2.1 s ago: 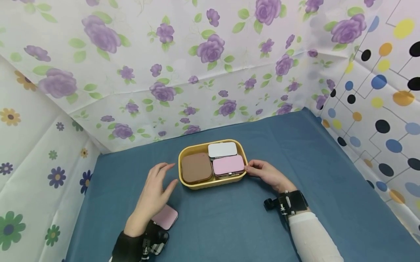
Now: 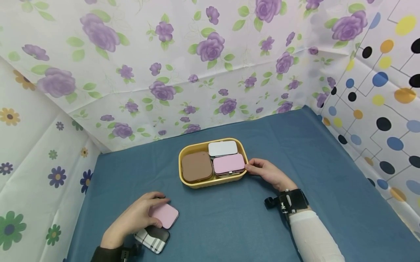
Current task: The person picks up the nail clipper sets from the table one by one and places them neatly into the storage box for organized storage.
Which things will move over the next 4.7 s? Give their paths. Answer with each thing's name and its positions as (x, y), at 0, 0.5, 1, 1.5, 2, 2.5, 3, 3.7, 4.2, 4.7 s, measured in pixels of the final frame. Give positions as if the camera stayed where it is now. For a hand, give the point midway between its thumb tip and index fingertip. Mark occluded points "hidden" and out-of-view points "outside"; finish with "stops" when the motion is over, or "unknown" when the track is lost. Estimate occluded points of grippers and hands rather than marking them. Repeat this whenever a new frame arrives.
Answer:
pink nail clipper case: (164, 214) (165, 212) (165, 213) (163, 209) (163, 210) (162, 210) (163, 208) (161, 208) (160, 208) (158, 207)

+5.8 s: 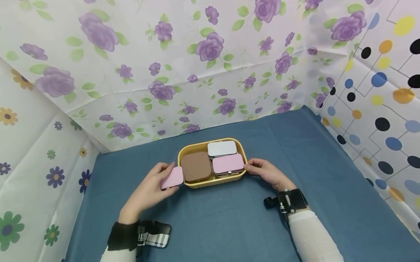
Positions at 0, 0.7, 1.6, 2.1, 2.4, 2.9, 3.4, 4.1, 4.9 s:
pink nail clipper case: (171, 178) (186, 161) (195, 153) stops
left hand: (176, 174) (189, 159) (197, 151) (199, 148) (200, 149) (202, 150) (201, 150) (201, 151) (196, 153)

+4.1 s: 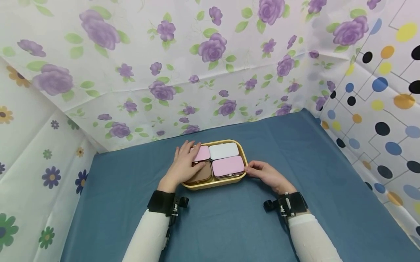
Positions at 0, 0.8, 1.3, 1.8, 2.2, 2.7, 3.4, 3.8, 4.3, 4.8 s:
black and white plaid nail clipper case: (161, 239) (161, 239) (161, 239) (161, 239) (161, 239) (161, 239) (154, 239) (155, 240) (152, 238) (153, 233)
left hand: (201, 152) (196, 155) (186, 162) (171, 184) (166, 211) (160, 231) (159, 235) (159, 237) (158, 235) (158, 229)

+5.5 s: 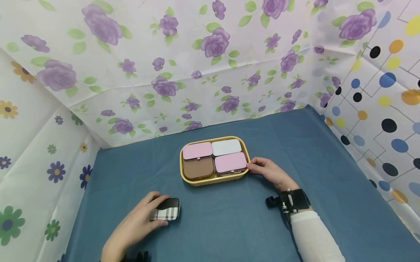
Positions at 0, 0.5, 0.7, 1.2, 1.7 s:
black and white plaid nail clipper case: (165, 209) (180, 186) (188, 178) (202, 167) (203, 166)
left hand: (169, 207) (182, 183) (190, 175) (202, 166) (203, 166)

